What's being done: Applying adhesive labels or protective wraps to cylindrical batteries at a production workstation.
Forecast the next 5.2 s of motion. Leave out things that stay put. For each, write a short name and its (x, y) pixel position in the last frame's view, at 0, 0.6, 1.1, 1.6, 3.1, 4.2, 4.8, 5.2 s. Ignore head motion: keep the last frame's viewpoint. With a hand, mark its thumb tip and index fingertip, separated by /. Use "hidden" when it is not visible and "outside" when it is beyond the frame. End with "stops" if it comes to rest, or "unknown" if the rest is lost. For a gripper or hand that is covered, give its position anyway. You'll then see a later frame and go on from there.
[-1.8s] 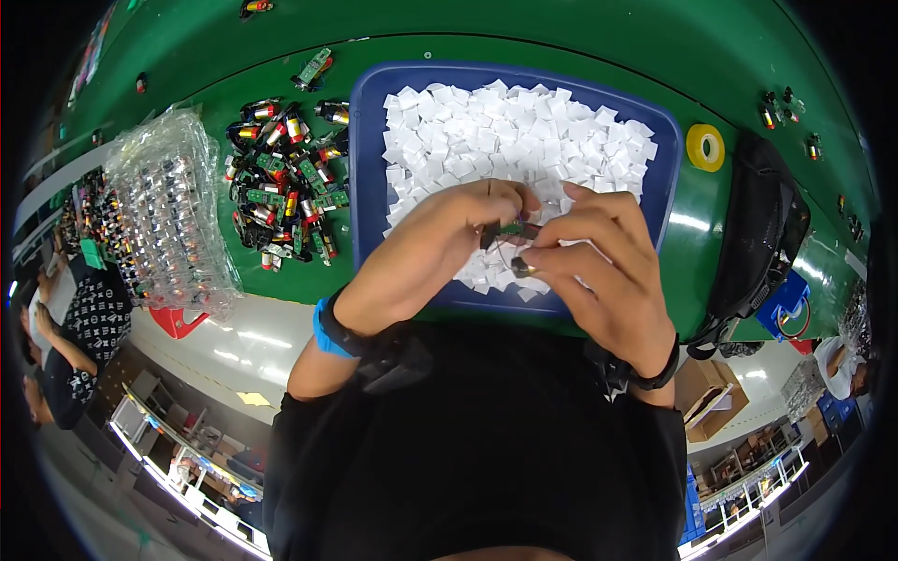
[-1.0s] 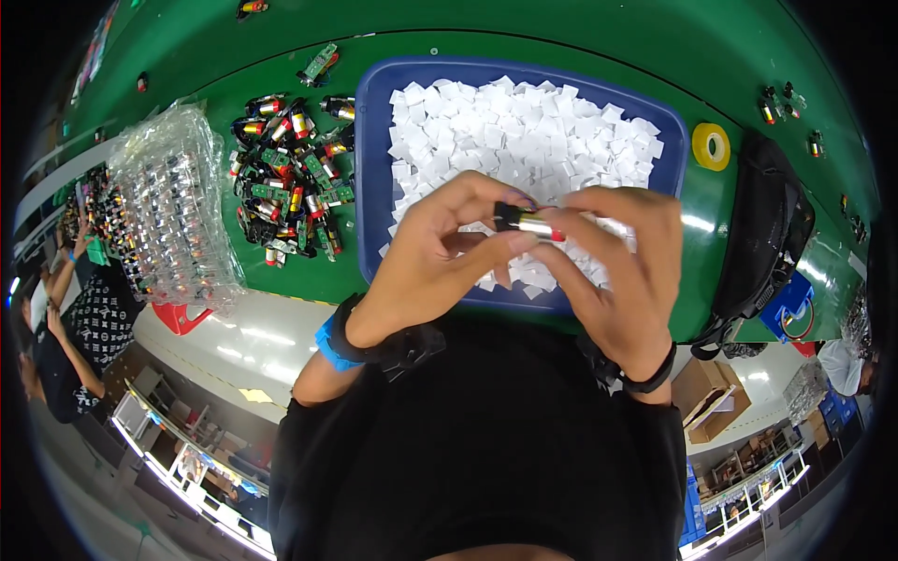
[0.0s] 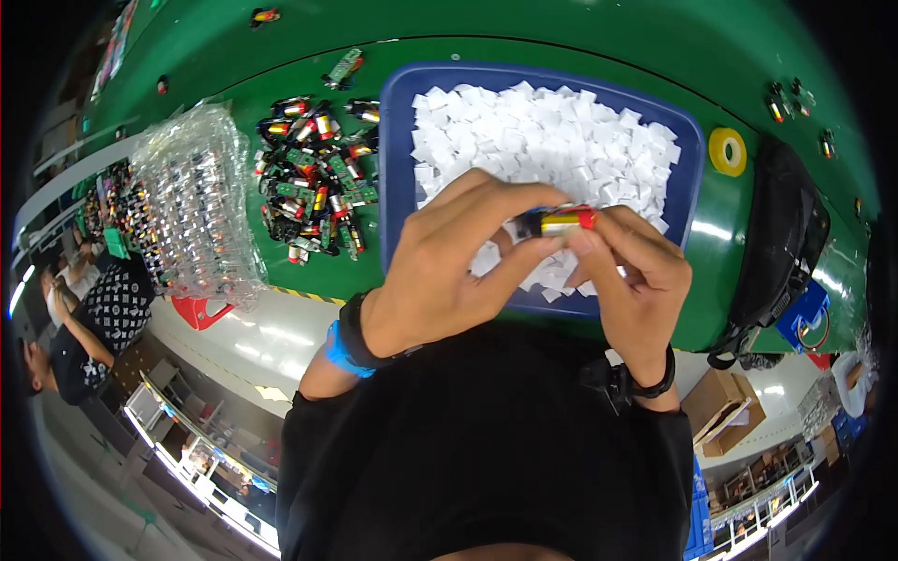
cylindrical battery with circuit board: (556, 223) (330, 18) (352, 2) outside hidden hidden hidden hidden
cylindrical battery with circuit board: (344, 67) (344, 67) (344, 67) (363, 55) (556, 225) (549, 228) (548, 252) (546, 253)
left hand: (551, 241)/(560, 200) (347, 25)/(334, 17) (349, 52)/(325, 49) (370, 36)/(337, 27) (534, 254)/(537, 206) (531, 256)/(555, 233) (536, 246)/(547, 242) (538, 241)/(549, 251)
right hand: (570, 245)/(566, 217) (563, 254)/(560, 203) (547, 257)/(538, 216) (549, 260)/(541, 224) (559, 246)/(573, 211) (565, 244)/(569, 216) (544, 271)/(554, 235) (539, 271)/(550, 235)

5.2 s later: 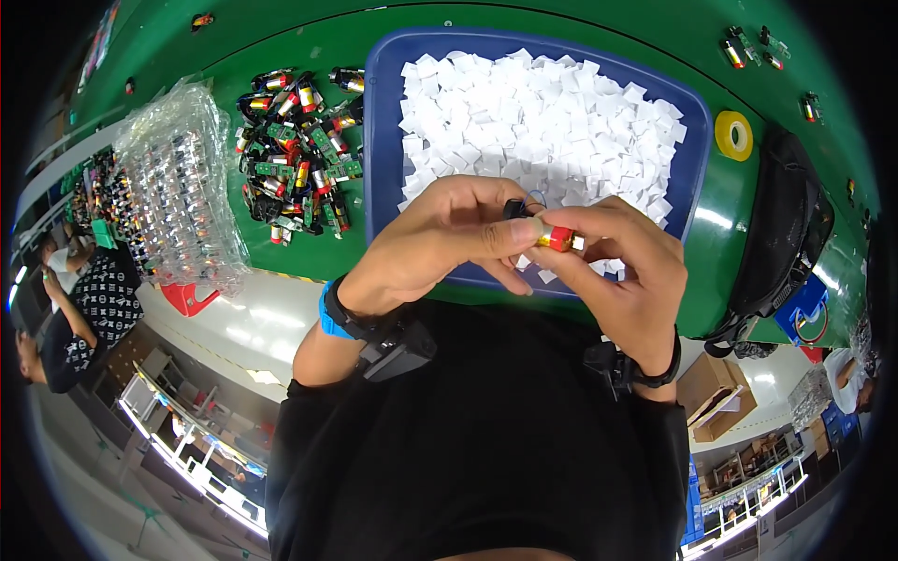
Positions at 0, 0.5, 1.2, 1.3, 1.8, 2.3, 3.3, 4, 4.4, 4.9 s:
cylindrical battery with circuit board: (348, 79) (348, 79) (348, 79) (348, 79) (431, 124) (552, 206) (553, 189) (559, 206) (564, 228) (552, 226)
small white adhesive pad: hidden hidden hidden hidden hidden hidden (557, 233) (549, 208) hidden hidden
left hand: (539, 218)/(550, 229) (550, 222)/(557, 238) (328, 48)/(333, 26) (329, 73)/(334, 52) (387, 110)/(408, 101) (504, 232)/(539, 195) (540, 213)/(550, 209) (534, 222)/(541, 192) (534, 223)/(543, 215) (532, 227)/(559, 200)
right hand: (538, 252)/(551, 212) (543, 264)/(565, 225) (564, 234)/(565, 177) (561, 229)/(557, 178) (531, 229)/(533, 184) (559, 221)/(570, 189) (582, 251)/(575, 238) (568, 225)/(582, 192) (572, 235)/(587, 224) (573, 255)/(577, 241)

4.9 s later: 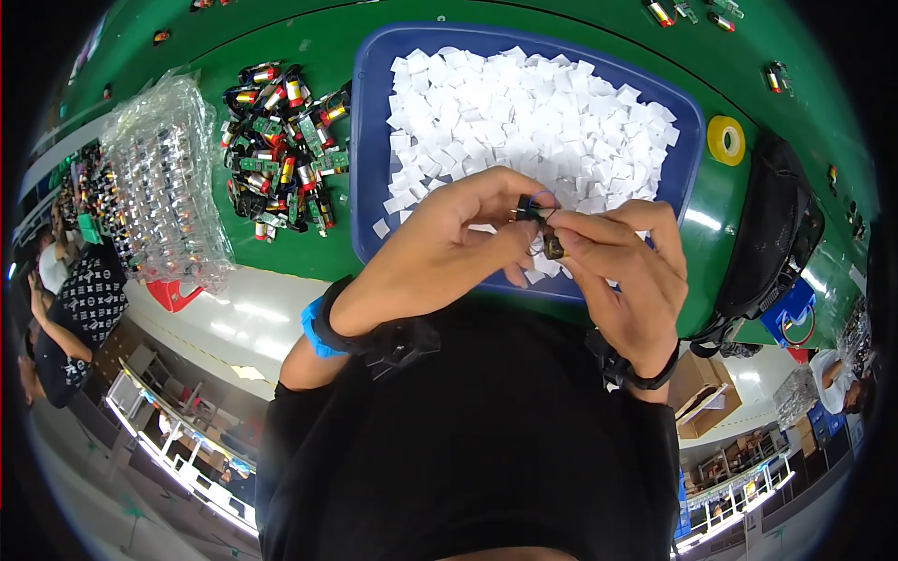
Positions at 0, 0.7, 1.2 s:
cylindrical battery with circuit board: (542, 227) (526, 202) (538, 229)
left hand: (522, 229)/(550, 202) (518, 225)/(529, 175) (524, 243)/(540, 196)
right hand: (563, 258)/(568, 245) (547, 259)/(579, 228) (545, 254)/(560, 229)

